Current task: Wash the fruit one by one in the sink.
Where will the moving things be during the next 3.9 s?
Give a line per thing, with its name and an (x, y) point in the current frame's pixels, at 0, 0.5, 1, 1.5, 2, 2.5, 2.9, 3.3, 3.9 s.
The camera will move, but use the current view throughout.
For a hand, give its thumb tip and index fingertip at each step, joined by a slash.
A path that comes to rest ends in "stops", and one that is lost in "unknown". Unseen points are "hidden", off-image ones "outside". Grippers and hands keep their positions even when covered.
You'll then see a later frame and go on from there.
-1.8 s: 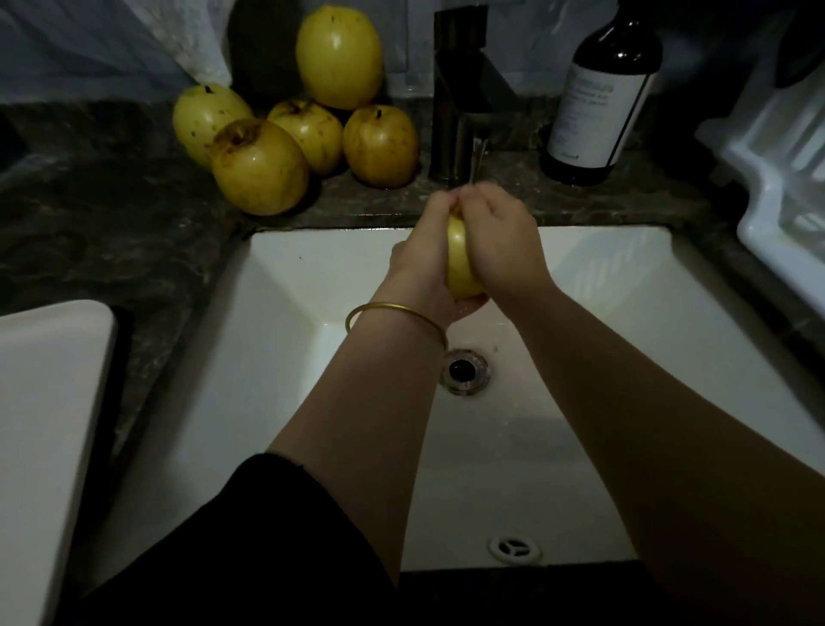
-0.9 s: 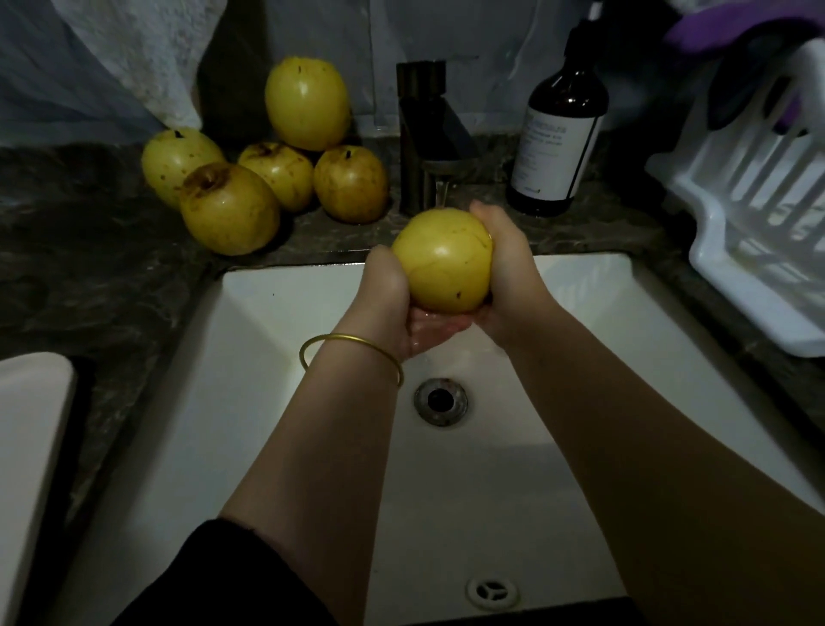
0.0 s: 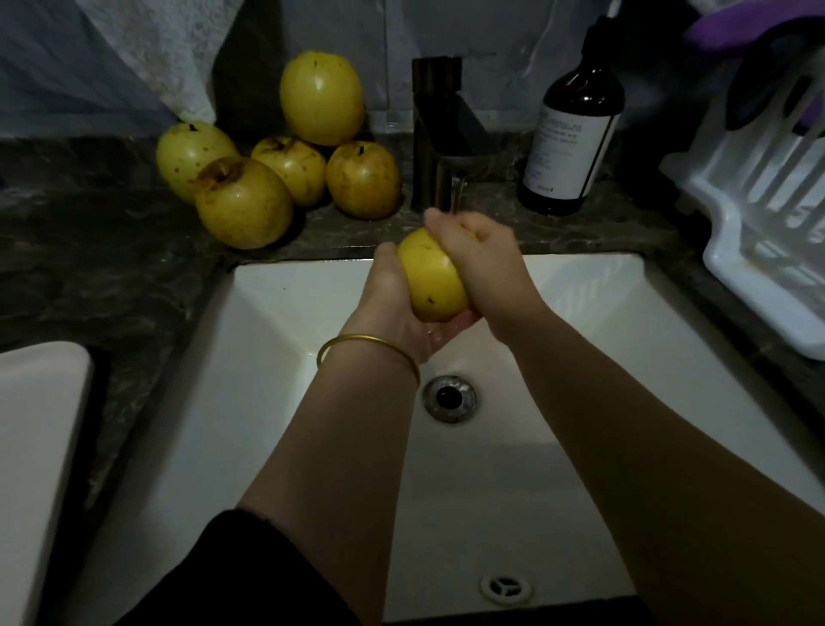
smooth yellow apple: (436, 274) (425, 277) (446, 277) (446, 280) (446, 287) (438, 287) (439, 288) (437, 285) (419, 323)
left hand: (411, 233)/(442, 272) (397, 205)/(404, 238) (431, 212)/(418, 274) (473, 229)/(444, 260) (478, 237)/(433, 265) (470, 238)/(419, 264) (423, 216)/(417, 270) (386, 204)/(397, 255) (281, 246)/(318, 294)
right hand: (420, 210)/(420, 221) (393, 295)/(416, 231) (476, 222)/(465, 250) (507, 190)/(505, 172) (435, 54)/(428, 24) (512, 306)/(514, 313) (443, 234)/(431, 298) (417, 258)/(429, 277) (382, 318)/(420, 297)

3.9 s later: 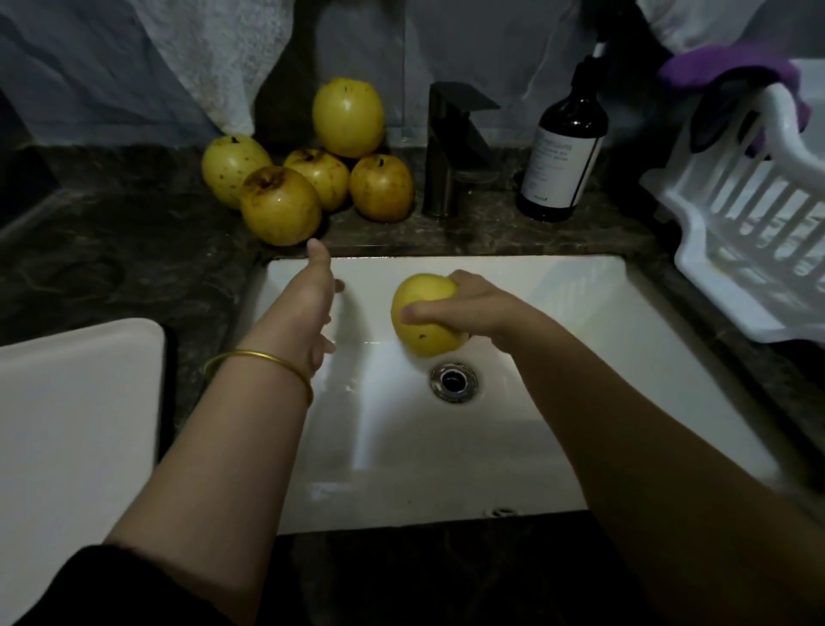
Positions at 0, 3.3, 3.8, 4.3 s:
smooth yellow apple: (429, 314) (92, 259) (105, 264) (105, 264)
yellow apple with brown top: (280, 205) (280, 205) (274, 201) (306, 210)
right hand: (400, 306)/(431, 291) (62, 301)/(137, 209) (239, 237)/(296, 167) (276, 222)/(328, 175)

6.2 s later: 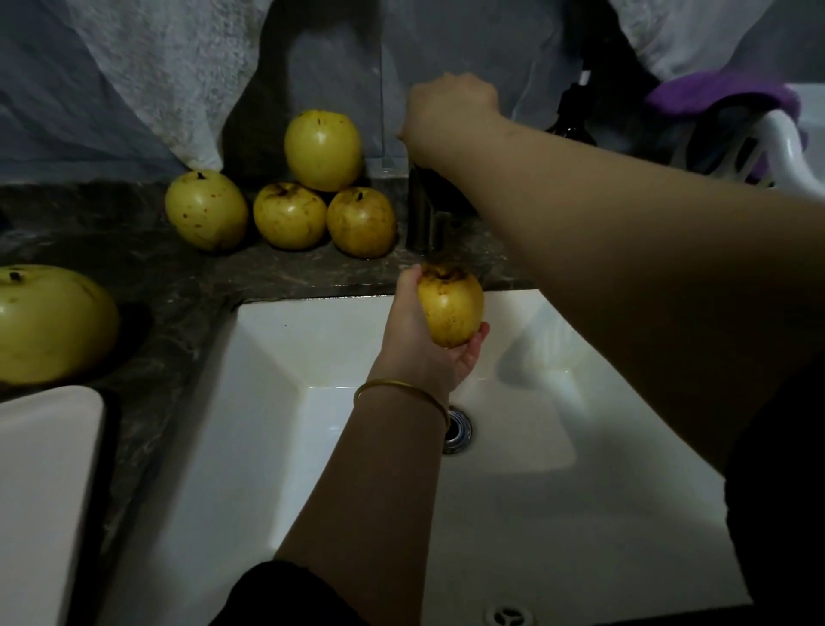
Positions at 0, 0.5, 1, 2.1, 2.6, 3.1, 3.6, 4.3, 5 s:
left hand: (432, 257)/(448, 301) (435, 258)/(451, 303) (435, 257)/(444, 303) (458, 261)/(436, 285) (432, 250)/(438, 280) (395, 255)/(402, 274) (414, 256)/(408, 267) (418, 242)/(438, 278) (446, 249)/(437, 276)

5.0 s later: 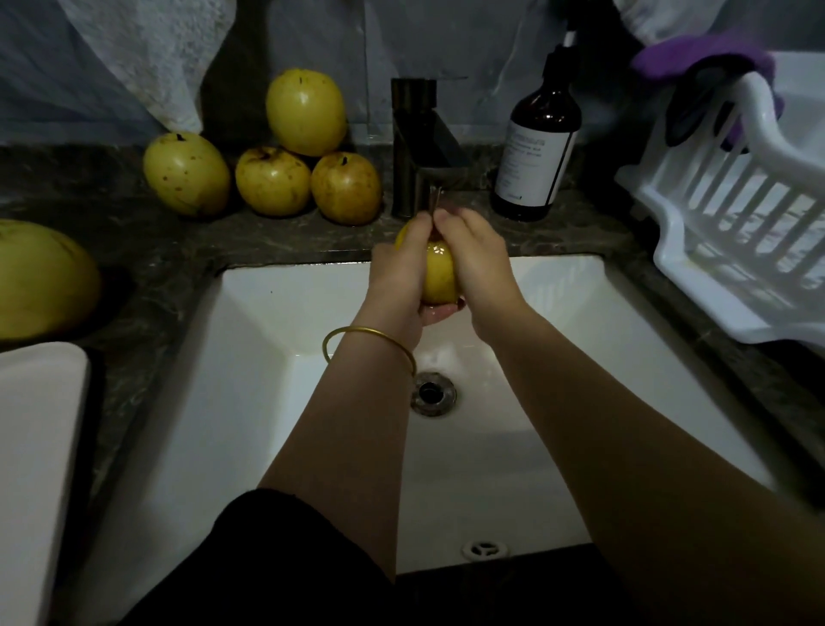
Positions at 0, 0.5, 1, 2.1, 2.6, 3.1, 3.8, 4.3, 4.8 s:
yellow apple with brown top: (433, 262) (438, 252) (440, 265) (433, 270) (422, 257) (421, 265) (444, 247) (443, 259) (426, 252)
left hand: (431, 212)/(422, 242) (405, 239)/(466, 284) (454, 207)/(431, 229) (433, 211)/(430, 262) (431, 204)/(388, 231) (415, 216)/(437, 257) (403, 236)/(462, 287) (449, 205)/(415, 238) (381, 222)/(426, 265)
right hand: (434, 212)/(426, 209) (455, 203)/(434, 223) (460, 212)/(447, 239) (444, 213)/(435, 222) (444, 226)/(423, 213) (431, 213)/(412, 218) (468, 203)/(438, 222) (473, 219)/(454, 235) (438, 220)/(430, 205)

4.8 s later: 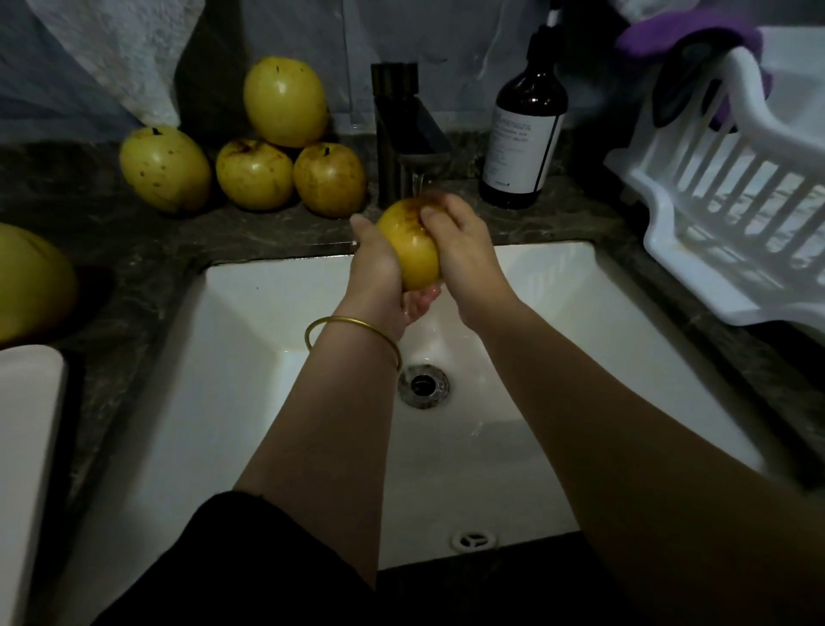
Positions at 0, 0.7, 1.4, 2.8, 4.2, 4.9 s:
yellow apple with brown top: (412, 243) (427, 244) (425, 249) (402, 250) (441, 245) (423, 236)
left hand: (365, 214)/(413, 256) (445, 197)/(400, 224) (416, 204)/(412, 228) (404, 202)/(403, 225) (422, 190)/(443, 245) (415, 198)/(424, 225)
right hand: (423, 209)/(415, 194) (450, 206)/(442, 206) (426, 228)/(423, 197) (413, 214)/(397, 194) (463, 201)/(451, 212) (415, 187)/(422, 179)

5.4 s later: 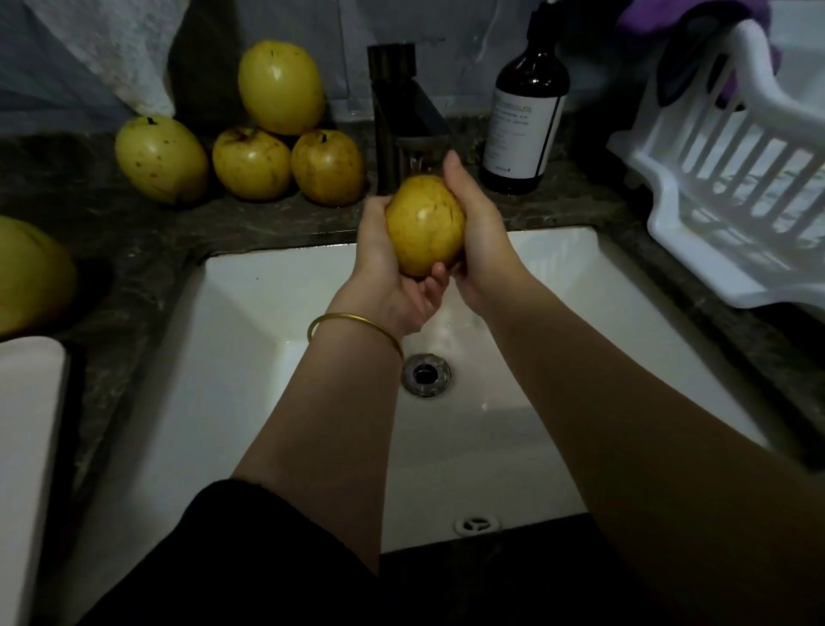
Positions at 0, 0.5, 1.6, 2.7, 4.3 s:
yellow apple with brown top: (425, 225) (425, 223) (418, 254) (421, 258) (400, 281)
left hand: (397, 196)/(448, 244) (389, 196)/(449, 247) (398, 219)/(412, 254) (421, 215)/(404, 261) (258, 283)/(284, 294)
right hand: (438, 162)/(419, 188) (443, 170)/(427, 190) (454, 203)/(436, 217) (506, 143)/(503, 143) (361, 300)/(398, 244)

